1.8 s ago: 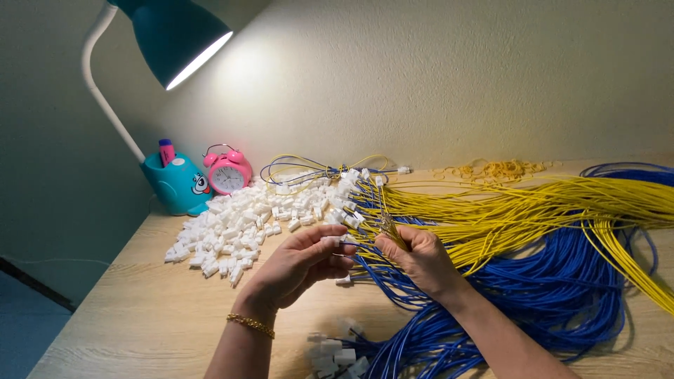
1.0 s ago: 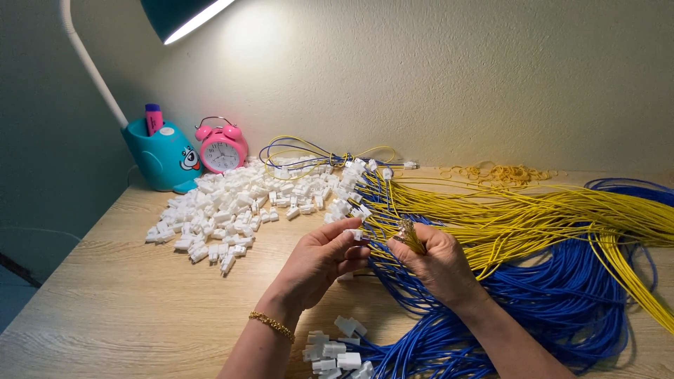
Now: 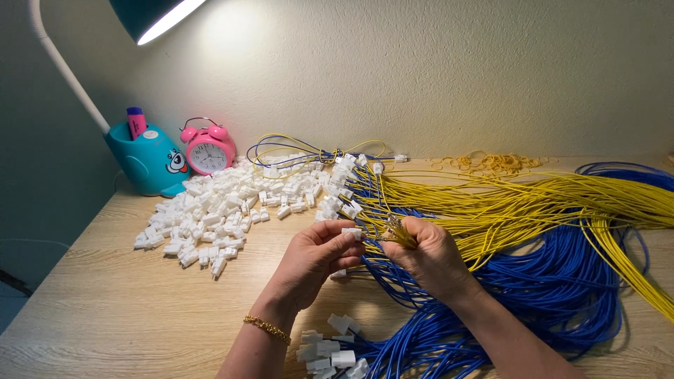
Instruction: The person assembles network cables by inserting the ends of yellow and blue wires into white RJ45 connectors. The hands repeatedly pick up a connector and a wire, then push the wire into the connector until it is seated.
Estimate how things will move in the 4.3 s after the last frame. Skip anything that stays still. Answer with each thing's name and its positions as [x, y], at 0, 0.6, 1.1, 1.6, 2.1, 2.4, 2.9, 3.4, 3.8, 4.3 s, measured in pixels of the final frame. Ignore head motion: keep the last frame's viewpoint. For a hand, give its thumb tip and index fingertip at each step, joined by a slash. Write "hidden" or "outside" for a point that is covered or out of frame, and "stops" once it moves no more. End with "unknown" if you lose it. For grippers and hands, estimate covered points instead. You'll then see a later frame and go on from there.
blue wire with white connector: [352, 234] [357, 237] [361, 240] [353, 211] hidden hidden hidden hidden hidden hidden
left hand: [355, 233]/[356, 226] [360, 238]/[362, 229] [366, 241]/[366, 232] [353, 226]/[351, 209] [393, 247]/[391, 239] [387, 242]/[389, 242] [373, 231]/[375, 234] [367, 229]/[370, 239] [367, 234]/[366, 236] [388, 378]/[379, 375]
right hand: [382, 247]/[392, 250] [381, 249]/[394, 251] [382, 242]/[388, 249] [386, 234]/[385, 244] [379, 252]/[389, 263] [380, 253]/[391, 262] [387, 236]/[397, 250] [386, 238]/[400, 246] [384, 235]/[396, 249] [385, 236]/[394, 245]

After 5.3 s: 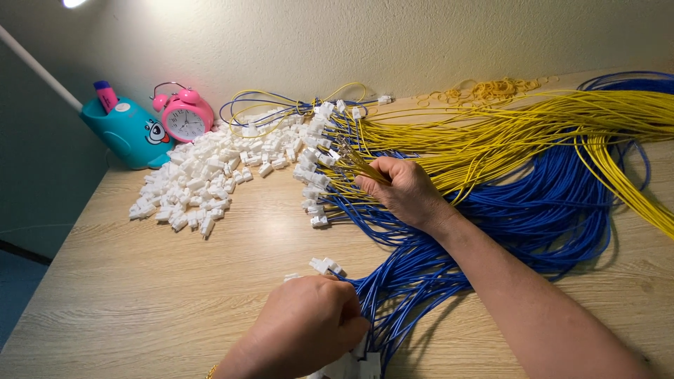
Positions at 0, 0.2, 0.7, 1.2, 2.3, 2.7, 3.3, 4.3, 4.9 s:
bundle of yellow wires: [365, 168] [367, 169] [374, 151] [383, 151] [375, 160] [377, 162] [376, 167] [385, 149] [375, 165]
blue wire with white connector: hidden [334, 271] [282, 192] [325, 169] [332, 168] [335, 169] [339, 173] [334, 175] [336, 180]
left hand: [358, 321]/[348, 325] [336, 274]/[336, 283] [287, 195]/[296, 179] [327, 168]/[330, 154] [328, 167]/[329, 156] [332, 168]/[332, 159] [335, 169]/[336, 161] [341, 173]/[340, 163] [365, 174]/[365, 166]
right hand: [357, 180]/[368, 189] [358, 180]/[370, 189] [365, 171]/[369, 183] [369, 162]/[372, 171] [363, 173]/[371, 181] [364, 176]/[371, 180] [361, 180]/[371, 183] [367, 166]/[371, 173] [361, 181]/[357, 185]

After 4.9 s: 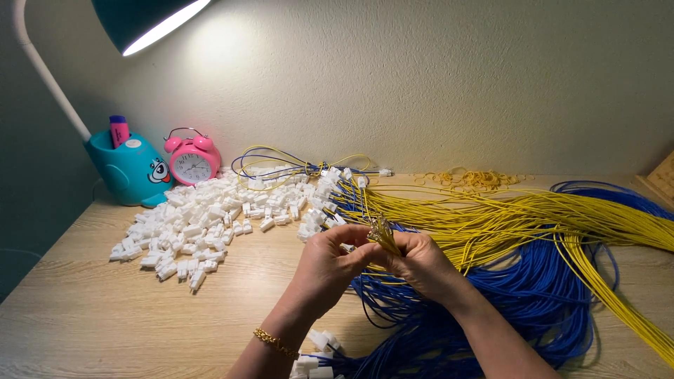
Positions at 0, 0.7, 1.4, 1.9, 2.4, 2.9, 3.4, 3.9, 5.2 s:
bundle of yellow wires: [385, 238] [395, 223] [400, 222] [397, 220] [411, 211] [399, 219] [400, 221] [393, 226] [394, 225]
left hand: [377, 247]/[377, 238] [362, 230]/[363, 228] [361, 225]/[361, 226] [368, 228]/[365, 223] [383, 233]/[377, 237] [362, 227]/[359, 226] [352, 232]/[350, 228] [351, 235]/[345, 236] outside
right hand: [372, 253]/[365, 255] [378, 237]/[389, 257] [380, 237]/[386, 249] [380, 234]/[382, 246] [391, 218]/[388, 235] [380, 233]/[383, 241] [379, 235]/[381, 244] [375, 243]/[385, 254] [378, 241]/[399, 255]

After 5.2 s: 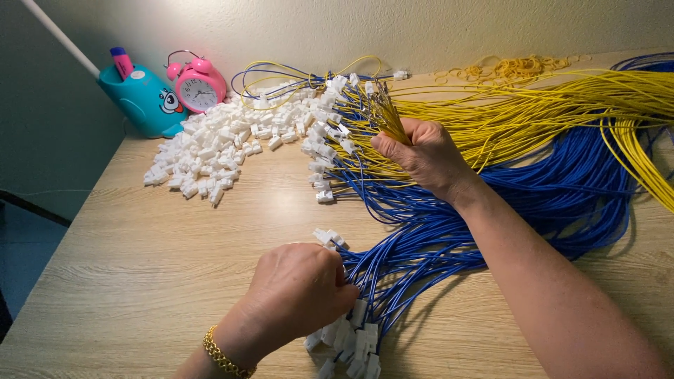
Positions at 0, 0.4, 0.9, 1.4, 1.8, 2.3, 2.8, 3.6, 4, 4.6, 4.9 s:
bundle of yellow wires: [391, 122] [392, 123] [393, 126] [388, 136] [395, 139] [392, 141] [390, 140] [392, 139] [390, 140] [387, 143] [384, 144]
blue wire with white connector: hidden hidden [308, 243] [321, 146] [328, 145] [334, 148] [337, 148] [341, 152] [342, 153] [345, 153] [355, 157]
left hand: [348, 290]/[330, 296] [347, 314]/[340, 292] [316, 247]/[322, 239] [319, 146]/[324, 133] [321, 145]/[326, 134] [326, 147]/[332, 138] [328, 148]/[334, 139] [337, 153]/[342, 144] [337, 153]/[343, 144] [340, 153]/[345, 143] [348, 157]/[353, 148]
right hand: [375, 141]/[398, 154] [374, 141]/[391, 154] [375, 143]/[399, 155] [370, 153]/[382, 164] [374, 155]/[381, 163] [372, 156]/[384, 165] [373, 156]/[381, 163] [372, 156]/[384, 163] [371, 156]/[381, 166] stops

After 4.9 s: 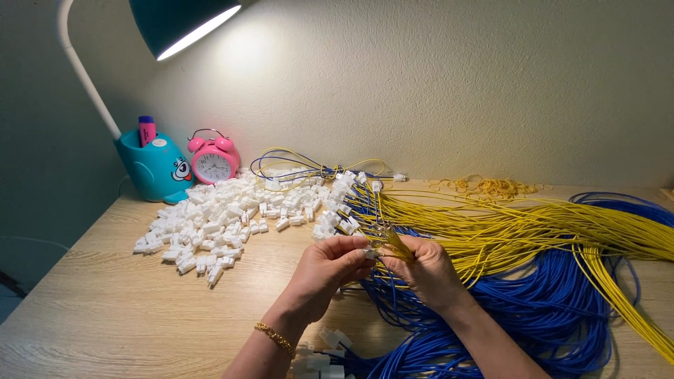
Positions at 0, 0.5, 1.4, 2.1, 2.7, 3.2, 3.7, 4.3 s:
bundle of yellow wires: [398, 244] [408, 229] [383, 272] [399, 251] [393, 250] [391, 250] [394, 251] [398, 248]
blue wire with white connector: [370, 253] [359, 239] [358, 242] [358, 242] hidden hidden hidden hidden
left hand: [365, 252]/[368, 244] [341, 239]/[344, 230] [335, 241]/[341, 229] [329, 235]/[334, 220] [369, 257]/[368, 249] [363, 257]/[368, 254] [363, 258]/[365, 259] [360, 278]/[358, 260]
right hand: [381, 256]/[390, 265] [387, 245]/[388, 255] [369, 298]/[381, 292] [386, 266]/[392, 276] [384, 264]/[395, 274] [385, 263]/[392, 277] [385, 260]/[391, 275] [387, 260]/[398, 271]

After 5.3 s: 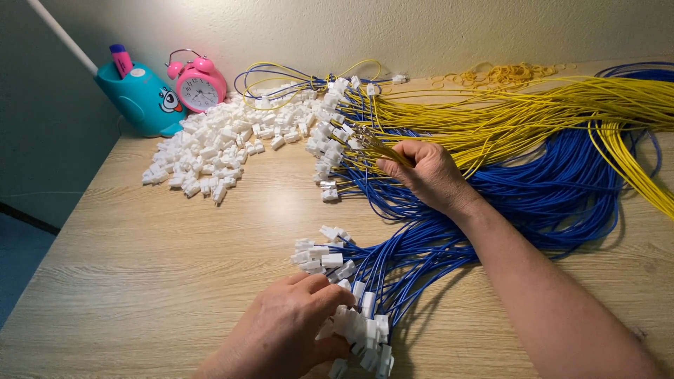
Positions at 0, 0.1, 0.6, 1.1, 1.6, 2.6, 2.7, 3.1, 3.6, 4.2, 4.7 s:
bundle of yellow wires: [389, 152] [388, 152] [389, 152] [396, 142] [393, 144] [400, 145] [401, 146] [399, 147] [400, 148] [401, 143] [406, 143]
blue wire with white connector: [341, 319] [341, 318] [323, 266] [340, 145] [345, 144] [347, 150] [348, 151] [356, 154] [355, 156] [357, 157] [361, 159]
left hand: [352, 353]/[350, 308] [348, 349]/[349, 307] [324, 279]/[331, 261] [338, 145]/[344, 135] [342, 146]/[343, 139] [345, 149]/[341, 132] [347, 149]/[344, 132] [356, 154]/[351, 138] [358, 155]/[352, 140] [357, 156]/[352, 140] [361, 158]/[356, 143]

